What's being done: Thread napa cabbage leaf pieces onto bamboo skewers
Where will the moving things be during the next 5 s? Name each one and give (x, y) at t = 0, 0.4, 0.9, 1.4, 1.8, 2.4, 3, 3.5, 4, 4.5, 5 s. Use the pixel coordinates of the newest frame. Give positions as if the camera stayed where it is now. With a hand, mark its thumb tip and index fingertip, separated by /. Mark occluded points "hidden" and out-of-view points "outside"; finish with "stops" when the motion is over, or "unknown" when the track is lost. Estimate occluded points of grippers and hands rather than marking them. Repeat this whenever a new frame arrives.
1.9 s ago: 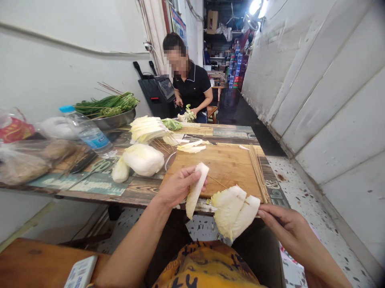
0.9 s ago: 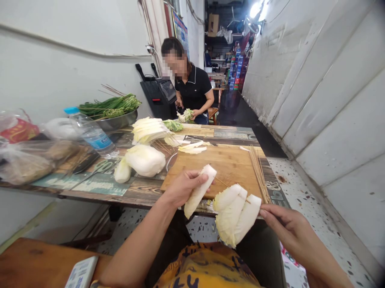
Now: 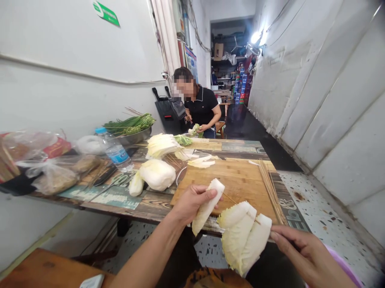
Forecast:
bamboo skewer with cabbage leaves: (245, 235) (240, 229) (244, 211) (211, 166) (165, 141) (162, 142) stops
large cabbage leaf piece: (208, 206) (215, 205) (224, 185) (197, 145) (156, 133) hidden hidden hidden hidden hidden hidden
left hand: (220, 193)/(221, 199) (223, 196)/(224, 199) (202, 186)/(203, 180) unknown
right hand: (267, 240)/(253, 228) (262, 230)/(250, 223) (269, 216)/(259, 217) (226, 166)/(233, 175) (174, 141)/(176, 141) (220, 156)/(224, 159) (269, 181)/(273, 184) (271, 181)/(273, 180) (256, 186)/(259, 190) (246, 196)/(247, 195) (245, 196)/(246, 195)

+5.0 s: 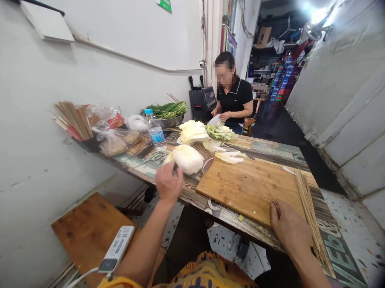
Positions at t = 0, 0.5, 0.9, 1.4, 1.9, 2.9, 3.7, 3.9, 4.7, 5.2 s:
bamboo skewer: (267, 188) (276, 186) (285, 184) (313, 199) (287, 197) (298, 185) (308, 186) (299, 189) (300, 191) (302, 192)
small napa cabbage head: (169, 162) (196, 181) (238, 213) (262, 218) (255, 219) (268, 218) (269, 208) (264, 210) (289, 218) (278, 215)
cabbage leaf: hidden hidden hidden hidden hidden hidden hidden hidden (234, 175) (227, 168)
right hand: (273, 205)/(274, 204) (272, 205)/(270, 205) (271, 213)/(262, 202) (269, 224)/(262, 212) (257, 228)/(255, 212) (277, 219)/(262, 216) (268, 215)/(263, 206) (261, 218)/(260, 206) (292, 218)/(277, 220) (283, 215)/(271, 217)

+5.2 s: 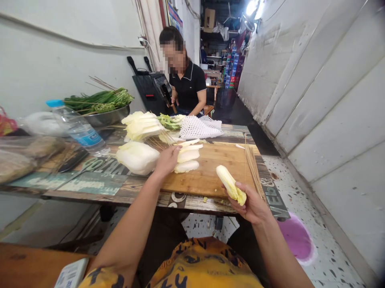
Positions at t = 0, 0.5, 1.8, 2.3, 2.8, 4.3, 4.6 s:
bamboo skewer: (245, 160) (248, 157) (250, 148) (224, 151) (229, 151) (223, 159) (236, 159)
small napa cabbage head: (231, 185) (221, 182) (187, 183) (203, 183) (209, 184) (217, 192) (228, 193)
left hand: (179, 148)/(182, 146) (216, 177)/(213, 164) (188, 170)/(193, 174) (206, 175)/(207, 170) (212, 182)/(210, 169) (210, 189)/(212, 175) (202, 189)/(208, 180)
right hand: (235, 183)/(227, 189) (221, 189)/(219, 179) (228, 177)/(228, 181) (206, 190)/(206, 183) (213, 192)/(214, 189) (212, 195)/(209, 184) (227, 197)/(225, 193)

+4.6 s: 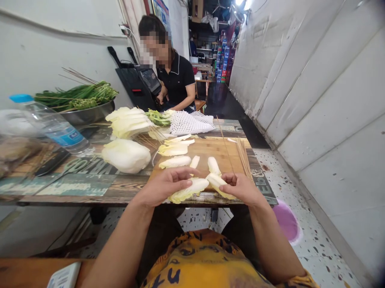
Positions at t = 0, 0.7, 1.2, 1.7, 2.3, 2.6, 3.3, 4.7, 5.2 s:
bamboo skewer: (227, 152) (277, 134) (238, 142) (241, 142) (285, 156) (278, 149) (242, 146) (247, 149) (231, 147)
small napa cabbage head: (220, 186) (245, 171) (210, 172) (214, 172) (247, 161) (225, 166) (211, 176) (211, 168) (217, 177)
cabbage leaf: (189, 190) (192, 168) (194, 164) (194, 164) hidden hidden hidden hidden hidden
cabbage leaf: hidden hidden hidden (204, 186) (191, 174) (182, 166) stops
left hand: (194, 183)/(200, 174) (193, 165)/(195, 160) (214, 179)/(216, 167) (212, 179)/(211, 168) (196, 178)/(199, 168) (208, 170)/(205, 157) (212, 182)/(210, 158) (215, 177)/(215, 165) (214, 185)/(217, 176)
right hand: (219, 190)/(217, 186) (248, 170)/(242, 176) (214, 178)/(213, 173) (217, 176)/(216, 174) (257, 162)/(252, 161) (230, 172)/(230, 162) (212, 184)/(213, 175) (213, 179)/(218, 173) (213, 183)/(212, 170)

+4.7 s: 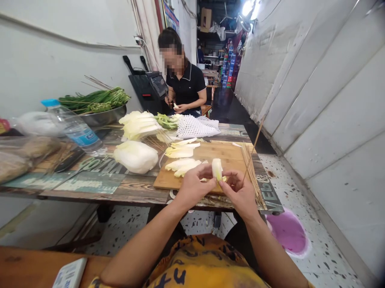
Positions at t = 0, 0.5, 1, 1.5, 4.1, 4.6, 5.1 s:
bamboo skewer: (252, 154) (236, 151) (241, 152) (238, 153) (238, 189) (236, 191) (224, 199)
small napa cabbage head: (217, 170) (222, 180) (222, 186) (226, 191) (117, 168) stops
cabbage leaf: hidden (200, 168) (200, 168) (200, 168) (204, 169) (203, 183) (202, 209)
left hand: (220, 180)/(220, 168) (219, 188)/(222, 179) (220, 192)/(221, 187) (213, 190)/(226, 178) (207, 171)/(199, 171) (210, 175)/(208, 176) (209, 197)/(211, 196)
right hand: (218, 182)/(223, 176) (218, 186)/(217, 173) (221, 190)/(220, 187) (223, 192)/(224, 190) (247, 199)/(240, 189) (240, 198)/(234, 191) (232, 208)/(220, 200)

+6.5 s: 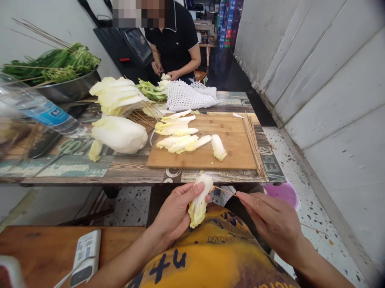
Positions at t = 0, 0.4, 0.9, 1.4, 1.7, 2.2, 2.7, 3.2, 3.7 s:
bamboo skewer: (236, 194) (236, 196) (236, 198) (234, 195) (233, 197) (229, 191) (250, 183) (253, 180) (249, 186)
cabbage leaf: (200, 142) (200, 142) (200, 142) (200, 142) (200, 142) (200, 142) (200, 142) (209, 136) (202, 168)
cabbage leaf: (200, 200) (200, 201) (204, 203) (205, 203) (205, 203) (204, 198) (233, 190) (237, 184) (235, 198)
left hand: (207, 184)/(211, 187) (208, 185)/(211, 188) (213, 189)/(216, 192) (212, 188)/(217, 190) (211, 189)/(216, 193) (209, 183)/(214, 190) (213, 163)/(215, 154) (210, 142)/(210, 145) (205, 161)/(209, 160)
right hand: (247, 203)/(234, 194) (248, 205)/(234, 196) (247, 207)/(233, 198) (244, 200)/(232, 198) (243, 200)/(233, 200) (237, 197)/(227, 195) (250, 188)/(242, 187) (257, 184)/(249, 182) (254, 192)/(245, 191)

